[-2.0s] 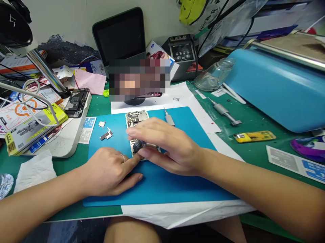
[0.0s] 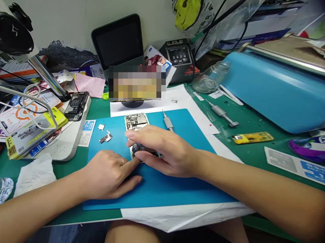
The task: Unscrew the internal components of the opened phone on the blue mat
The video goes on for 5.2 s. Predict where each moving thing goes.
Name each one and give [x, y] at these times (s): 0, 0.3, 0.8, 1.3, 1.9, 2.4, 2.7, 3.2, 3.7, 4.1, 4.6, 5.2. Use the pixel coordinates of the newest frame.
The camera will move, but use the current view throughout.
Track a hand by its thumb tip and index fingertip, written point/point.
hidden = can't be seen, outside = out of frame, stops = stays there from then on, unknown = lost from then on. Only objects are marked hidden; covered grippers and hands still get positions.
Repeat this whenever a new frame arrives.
slim dark gray screwdriver: [138, 147] [138, 146] [138, 147] [138, 146] [139, 145] [137, 144] [138, 146] [157, 125] [153, 126] stops
light gray screwdriver with silver rings: [168, 122] [168, 122] [168, 122] [168, 122] [168, 122] [168, 122] [168, 122] [168, 122] [168, 122] [176, 131] hidden hidden
left hand: [141, 177]/[133, 172] [141, 178]/[138, 166] [141, 178]/[138, 165] [142, 179]/[139, 164] [141, 178]/[140, 163] [141, 177]/[140, 161] [141, 178]/[140, 162] [141, 178]/[141, 159] [140, 178]/[141, 158] [140, 179]/[141, 159] [140, 179]/[140, 159] [138, 171]/[136, 154]
right hand: [140, 152]/[123, 138] [139, 152]/[124, 136] [139, 151]/[124, 136] [140, 152]/[126, 137] [141, 150]/[126, 137] [139, 149]/[124, 135] [139, 152]/[128, 136] [162, 122]/[155, 125] [162, 117]/[160, 112] [167, 117]/[161, 120] [176, 102]/[169, 94] [172, 118]/[160, 117]

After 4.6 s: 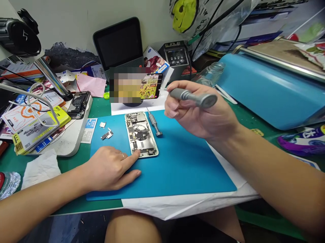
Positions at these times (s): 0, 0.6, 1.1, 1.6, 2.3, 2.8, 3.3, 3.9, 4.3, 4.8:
light gray screwdriver with silver rings: hidden hidden hidden [179, 98] [199, 94] [211, 101] [215, 111] [235, 134] [233, 125] [214, 135]
left hand: [139, 172]/[139, 154] [137, 165]/[136, 149] [137, 165]/[136, 149] [136, 162]/[135, 150] [134, 159]/[133, 149] [104, 203]/[109, 179] [81, 202]/[82, 180] [82, 200]/[76, 170] [80, 200]/[76, 170] [82, 201]/[77, 169]
right hand: [172, 100]/[166, 94] [167, 114]/[158, 114] [159, 124]/[151, 115] [156, 110]/[154, 107] [159, 102]/[154, 100] [159, 105]/[153, 100] [161, 108]/[149, 101] [162, 120]/[157, 92] [161, 117]/[161, 91] [152, 118]/[150, 94]

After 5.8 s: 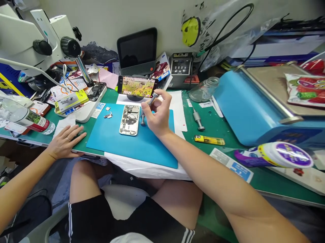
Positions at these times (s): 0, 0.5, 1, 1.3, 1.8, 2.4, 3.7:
light gray screwdriver with silver rings: [152, 101] [138, 110] [129, 117] [129, 114] [126, 118] [125, 117] [123, 120]
left hand: [82, 151]/[85, 135] [123, 149]/[123, 132] [126, 147]/[127, 129] [129, 155]/[131, 132] [131, 162]/[134, 134] [132, 159]/[134, 135] [130, 158]/[131, 134]
right hand: [143, 105]/[152, 93] [131, 114]/[137, 103] [124, 121]/[126, 110] [124, 120]/[126, 107] [123, 127]/[123, 110] [123, 126]/[122, 111] [123, 126]/[120, 116]

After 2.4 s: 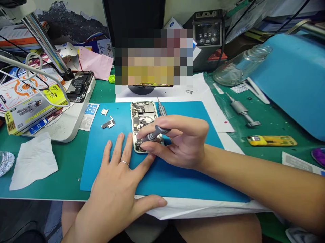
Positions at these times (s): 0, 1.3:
light gray screwdriver with silver rings: [155, 134] [148, 139]
left hand: [166, 200]/[156, 152] [160, 197]/[151, 152]
right hand: [143, 147]/[161, 124] [145, 148]/[146, 135]

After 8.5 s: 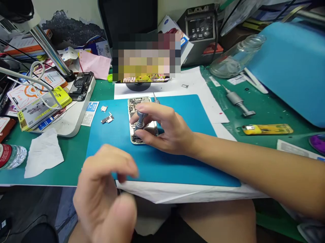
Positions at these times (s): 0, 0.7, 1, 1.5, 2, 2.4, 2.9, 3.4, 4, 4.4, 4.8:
light gray screwdriver with silver rings: [140, 120] [145, 123] [146, 123] [145, 124] [145, 127] [150, 125] [150, 122] [151, 121] [174, 96] [171, 115] hidden
left hand: [131, 187]/[132, 177] [129, 145]/[130, 145] [129, 144]/[130, 144] [132, 146]/[131, 143] [135, 145]/[131, 144] [134, 146]/[132, 142] [125, 139]/[129, 142] [118, 136]/[124, 132] [134, 144]/[117, 115] stops
right hand: [138, 133]/[136, 113] [141, 134]/[149, 112] [142, 134]/[147, 113] [140, 137]/[142, 119] [141, 139]/[140, 121] [145, 135]/[149, 117] [145, 134]/[158, 112] [145, 131]/[154, 113] [177, 98]/[165, 98] [167, 109]/[157, 108] [163, 113]/[157, 115]

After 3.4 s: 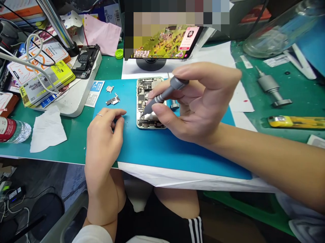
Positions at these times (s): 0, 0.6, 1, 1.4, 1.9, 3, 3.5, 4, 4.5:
slim dark gray screwdriver: [175, 86] [175, 86] [175, 86] [175, 86] [176, 92] hidden [243, 40] [238, 45] hidden
light gray screwdriver with silver rings: [164, 96] [192, 74] [183, 98] hidden hidden [192, 86] stops
left hand: [122, 118]/[128, 114] [138, 128]/[122, 95] [137, 127]/[122, 94] [137, 127]/[123, 94] [138, 126]/[125, 98] [141, 129]/[134, 103] [140, 133]/[144, 126] [142, 131]/[147, 128] [143, 132]/[146, 125]
right hand: [153, 111]/[171, 82] [196, 76]/[180, 77] [181, 90]/[168, 90] [175, 96]/[166, 99] [175, 94]/[166, 92] [192, 85]/[212, 42] [216, 53]/[211, 42] [218, 50]/[220, 34] [236, 54]/[271, 20]

